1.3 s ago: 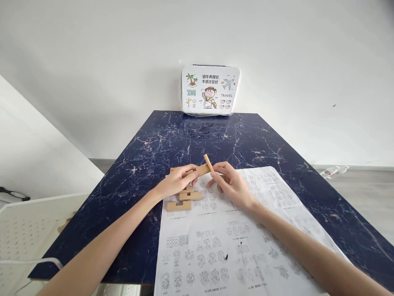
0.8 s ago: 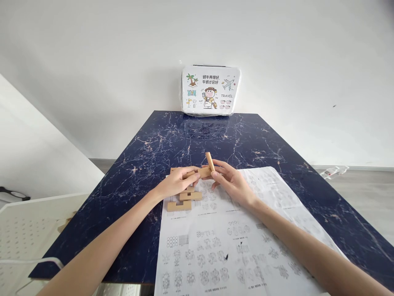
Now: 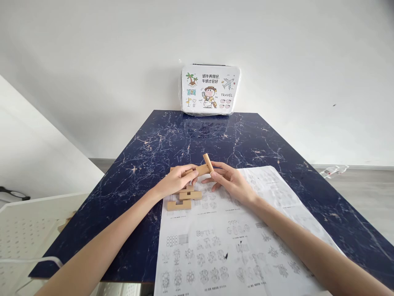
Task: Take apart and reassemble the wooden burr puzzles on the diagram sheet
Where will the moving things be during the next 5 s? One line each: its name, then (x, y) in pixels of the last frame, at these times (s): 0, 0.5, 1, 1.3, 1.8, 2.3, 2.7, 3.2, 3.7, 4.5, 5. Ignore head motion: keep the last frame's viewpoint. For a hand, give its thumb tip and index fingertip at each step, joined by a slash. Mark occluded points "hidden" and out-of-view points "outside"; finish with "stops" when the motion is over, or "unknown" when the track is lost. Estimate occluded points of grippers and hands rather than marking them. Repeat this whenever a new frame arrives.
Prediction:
brown wooden cross puzzle: (206, 167) (205, 169) (205, 169) (205, 171) (206, 172) (210, 167) (211, 167) (212, 167) (216, 161) (215, 164) (209, 172)
flat brown slotted wooden piece: (174, 169) (174, 169) (174, 169) (174, 169) (174, 169) (174, 169) (174, 169) (174, 169) (186, 169) (189, 158) (194, 168)
left hand: (202, 172)/(199, 180) (203, 173)/(200, 180) (202, 181)/(196, 167) (202, 186)/(197, 170) (205, 182)/(205, 170) (203, 176)/(204, 187) (202, 177)/(198, 189) (201, 177)/(199, 187) (188, 166)/(182, 168) (187, 152)/(189, 159) (197, 158)/(196, 154)
right hand: (210, 173)/(205, 163) (208, 178)/(205, 168) (208, 180)/(204, 169) (206, 183)/(201, 175) (209, 181)/(206, 181) (216, 174)/(216, 180) (218, 173)/(218, 179) (220, 172)/(221, 179) (222, 167)/(224, 170) (220, 166)/(219, 168) (210, 175)/(208, 175)

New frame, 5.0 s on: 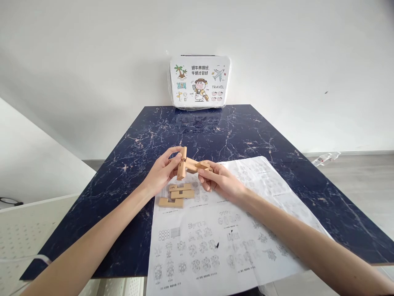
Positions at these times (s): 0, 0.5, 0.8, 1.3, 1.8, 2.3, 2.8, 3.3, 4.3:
brown wooden cross puzzle: (197, 167) (196, 168) (197, 167) (196, 168) (196, 167) (193, 169) (192, 170) (192, 171) (191, 173)
flat brown slotted wooden piece: (182, 164) (185, 165) (187, 163) (196, 168) (195, 165) (193, 170) (192, 171) (191, 172) (190, 174)
left hand: (184, 154)/(185, 150) (186, 156)/(190, 151) (188, 159)/(194, 149) (199, 174)/(201, 153) (200, 177)/(197, 150) (199, 183)/(195, 156) (197, 186)/(196, 156) (197, 186)/(197, 158) (198, 188)/(198, 158)

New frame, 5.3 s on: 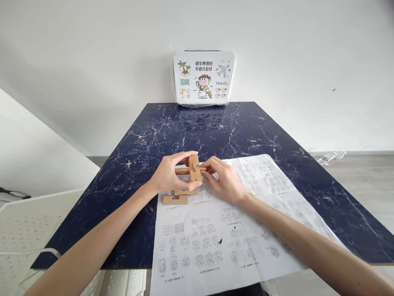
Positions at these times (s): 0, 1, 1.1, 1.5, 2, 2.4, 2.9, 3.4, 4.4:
brown wooden cross puzzle: (194, 169) (193, 170) (193, 170) (193, 171) (193, 172) (192, 169) (192, 168) (224, 151) (237, 148)
flat brown slotted wooden piece: (195, 169) (194, 171) (194, 171) (194, 172) (194, 173) (192, 173) (193, 170) (223, 151) (237, 148)
left hand: (197, 183)/(199, 154) (197, 183)/(199, 157) (197, 184)/(199, 158) (197, 185)/(199, 158) (197, 188)/(199, 162) (194, 185)/(196, 159) (195, 182)/(197, 157) (196, 175)/(195, 167) (191, 170)/(177, 180)
right hand: (202, 171)/(201, 173) (203, 173)/(201, 172) (203, 173)/(200, 172) (203, 174)/(202, 173) (202, 174)/(203, 174) (203, 172)/(206, 173) (203, 173)/(203, 169) (233, 142)/(230, 149) (230, 146)/(228, 139)

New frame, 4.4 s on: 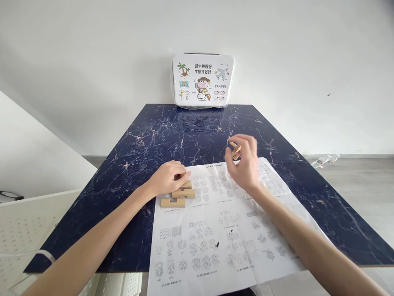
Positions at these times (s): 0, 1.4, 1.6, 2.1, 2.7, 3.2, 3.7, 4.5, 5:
pale notched wooden bar: (185, 184) (182, 171) (183, 169) (181, 170) (183, 165) (186, 158) (191, 163) (187, 166) (189, 170)
pale narrow-necked wooden bar: (183, 194) (181, 190) (186, 184) (200, 174) (205, 172) (208, 165) (212, 160) (205, 168) (201, 172)
pale notched wooden bar: (173, 202) (182, 200) (188, 191) (197, 180) (201, 178) (202, 179) (202, 179) (202, 179) hidden
left hand: (189, 173)/(176, 183) (184, 161)/(172, 172) (188, 164)/(177, 173) (191, 168)/(182, 172) (190, 165)/(183, 167) (186, 154)/(189, 161) (190, 161)/(197, 159) (187, 153)/(195, 165) (191, 161)/(202, 163)
right hand: (229, 150)/(227, 144) (189, 202)/(183, 199) (192, 194)/(189, 191) (199, 183)/(200, 181) (198, 181)/(204, 176) (209, 162)/(207, 161) (214, 154)/(213, 166) (205, 170)/(197, 172) (201, 175)/(196, 172)

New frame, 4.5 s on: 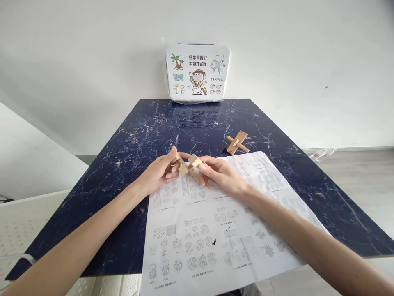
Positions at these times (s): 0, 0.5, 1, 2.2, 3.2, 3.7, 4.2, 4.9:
pale notched wooden bar: (180, 162) (182, 166) (186, 161) (193, 172) (184, 154) (186, 159) (189, 154) (189, 167)
pale narrow-necked wooden bar: (197, 163) (192, 166) (194, 168) (185, 187) stops
pale notched wooden bar: (196, 176) hidden hidden (207, 155) (200, 156) (197, 168) (205, 154) (198, 165)
left hand: (179, 148)/(189, 161) (184, 156)/(196, 159) (184, 157)/(185, 161) (189, 168)/(192, 165) (181, 153)/(184, 151) (182, 153)/(190, 157) (190, 161)/(192, 161) (186, 160)/(175, 178)
right hand: (199, 166)/(191, 168) (195, 171)/(190, 168) (192, 173)/(191, 166) (207, 153)/(206, 152) (210, 150)/(205, 157) (206, 160)/(198, 164) (214, 146)/(205, 152) (206, 154)/(199, 159)

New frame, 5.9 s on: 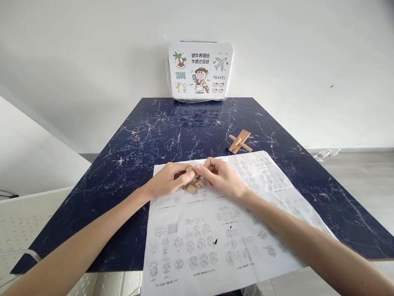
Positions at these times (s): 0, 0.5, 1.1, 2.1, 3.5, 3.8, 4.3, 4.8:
pale notched wooden bar: (190, 173) (192, 178) (186, 157) (185, 156) (186, 170) stops
pale narrow-necked wooden bar: (188, 187) (188, 187) (188, 187) (203, 153) (199, 167) stops
pale notched wooden bar: (202, 171) (193, 179) (182, 156) (185, 155) (188, 164) stops
left hand: (196, 173)/(188, 185) (197, 175)/(190, 189) (183, 148)/(183, 168) (190, 156)/(188, 168) (196, 179)/(189, 158) (196, 177)/(188, 161) (196, 180)/(191, 164) (197, 178)/(192, 156)
right hand: (193, 167)/(205, 175) (195, 167)/(202, 174) (195, 170)/(201, 176) (207, 155)/(211, 156) (194, 167)/(202, 172) (194, 168)/(204, 174) (198, 167)/(201, 168) (190, 174)/(198, 162)

